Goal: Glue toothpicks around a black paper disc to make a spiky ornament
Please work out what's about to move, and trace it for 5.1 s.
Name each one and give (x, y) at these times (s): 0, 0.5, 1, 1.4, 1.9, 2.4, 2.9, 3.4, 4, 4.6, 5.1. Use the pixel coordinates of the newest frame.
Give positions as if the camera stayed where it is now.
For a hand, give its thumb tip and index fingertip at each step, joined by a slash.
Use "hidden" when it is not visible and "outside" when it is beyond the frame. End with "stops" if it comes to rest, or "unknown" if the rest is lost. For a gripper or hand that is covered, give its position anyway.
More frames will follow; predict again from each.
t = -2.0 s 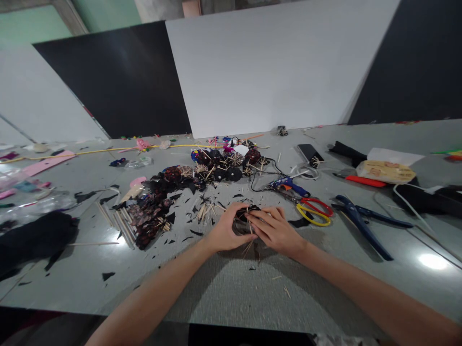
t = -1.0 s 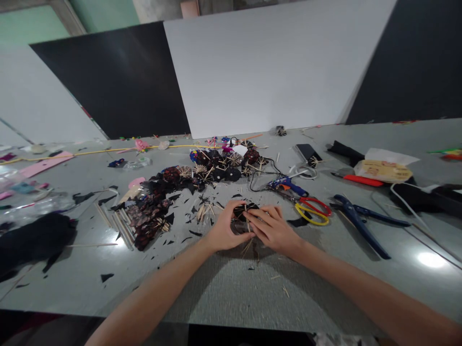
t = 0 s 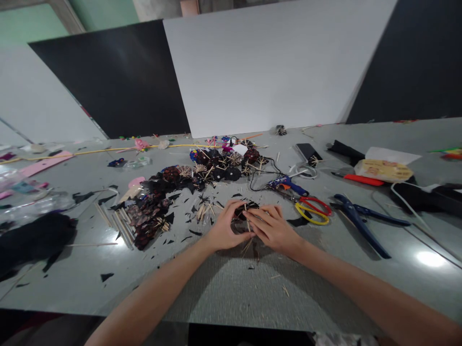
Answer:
left hand: (254, 235)/(248, 205) (254, 235)/(248, 204) (253, 234)/(244, 203) (254, 237)/(245, 205) (255, 242)/(247, 207) (246, 227)/(247, 206) (251, 240)/(250, 205) (237, 205)/(243, 201) (248, 218)/(256, 213) (251, 223)/(259, 213) (259, 246)/(259, 210)
right hand: (253, 227)/(241, 214) (253, 226)/(242, 214) (261, 211)/(260, 202) (261, 212)/(260, 218) (255, 215)/(253, 222) (255, 215)/(252, 220) (256, 215)/(254, 222) (256, 218)/(254, 223) (253, 222)/(251, 226) stops

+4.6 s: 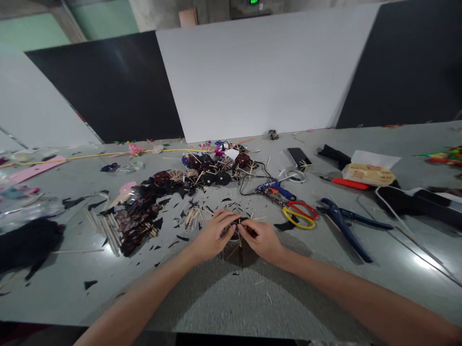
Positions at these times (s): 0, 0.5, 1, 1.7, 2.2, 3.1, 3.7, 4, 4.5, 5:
left hand: (236, 227)/(245, 217) (243, 250)/(244, 215) (245, 256)/(243, 216) (246, 254)/(244, 218) (246, 254)/(244, 218) (246, 253)/(243, 218) (246, 252)/(243, 219) (247, 252)/(243, 218) (246, 252)/(243, 218) (244, 249)/(242, 217)

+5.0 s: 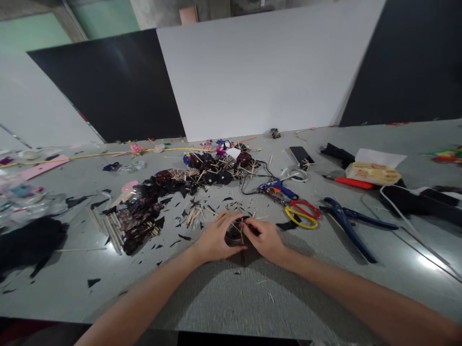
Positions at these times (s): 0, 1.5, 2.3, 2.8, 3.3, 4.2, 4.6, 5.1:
black paper disc with toothpicks: (236, 231) (241, 222) (240, 222) (240, 222) (240, 222) (238, 226) (238, 228) (237, 229)
left hand: (246, 248)/(244, 217) (239, 235)/(234, 240) (236, 233)/(233, 242) (236, 233)/(233, 241) (236, 234)/(233, 242) (244, 241)/(235, 228) (247, 252)/(245, 211) (247, 252)/(245, 216)

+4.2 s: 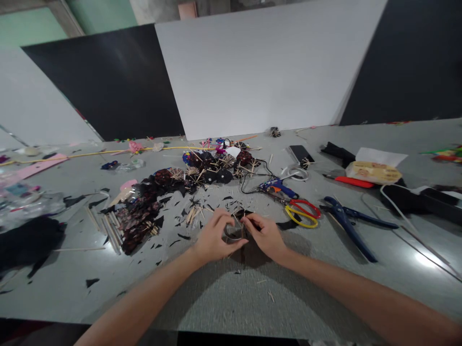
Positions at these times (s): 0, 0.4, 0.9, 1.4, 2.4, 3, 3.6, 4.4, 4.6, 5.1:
left hand: (244, 241)/(235, 228) (247, 252)/(245, 211) (247, 252)/(245, 215) (248, 252)/(246, 215) (248, 254)/(246, 216) (249, 253)/(246, 217) stops

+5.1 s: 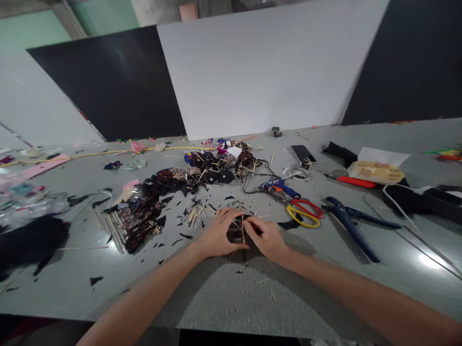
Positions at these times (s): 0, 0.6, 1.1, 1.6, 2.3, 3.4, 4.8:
black paper disc with toothpicks: (239, 228) (233, 217) stops
blue hot glue gun: (279, 185) (279, 185) (274, 185) (269, 183) (257, 191) (257, 191) (283, 178)
left hand: (249, 250)/(247, 214) (242, 230)/(232, 202) (242, 228)/(231, 202) (242, 225)/(228, 200) stops
right hand: (245, 223)/(242, 227) (275, 191)/(285, 184) (277, 187)/(285, 184) (267, 194)/(276, 185) (261, 202)/(262, 194) (262, 204)/(260, 198) (279, 188)/(284, 182)

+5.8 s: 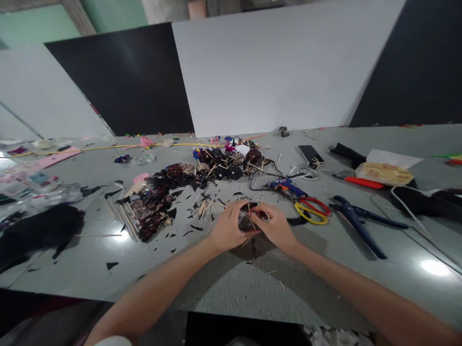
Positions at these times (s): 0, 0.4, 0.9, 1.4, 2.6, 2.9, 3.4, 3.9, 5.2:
black paper disc with toothpicks: (247, 219) (247, 219) (247, 218) (247, 218) (247, 219) (247, 219) (247, 219) (243, 211) (240, 208)
left hand: (260, 232)/(250, 203) (260, 232)/(249, 203) (259, 231)/(250, 203) (260, 232)/(250, 203) (260, 232)/(250, 203) (261, 233)/(251, 203) (260, 232)/(250, 203) (254, 223)/(240, 198) (249, 216)/(235, 196)
right hand: (250, 213)/(249, 216) (250, 214)/(249, 216) (251, 213)/(251, 217) (251, 212)/(251, 216) (251, 213)/(250, 217) (251, 213)/(251, 218) (252, 212)/(251, 216) (256, 209)/(254, 212) (252, 223)/(253, 226)

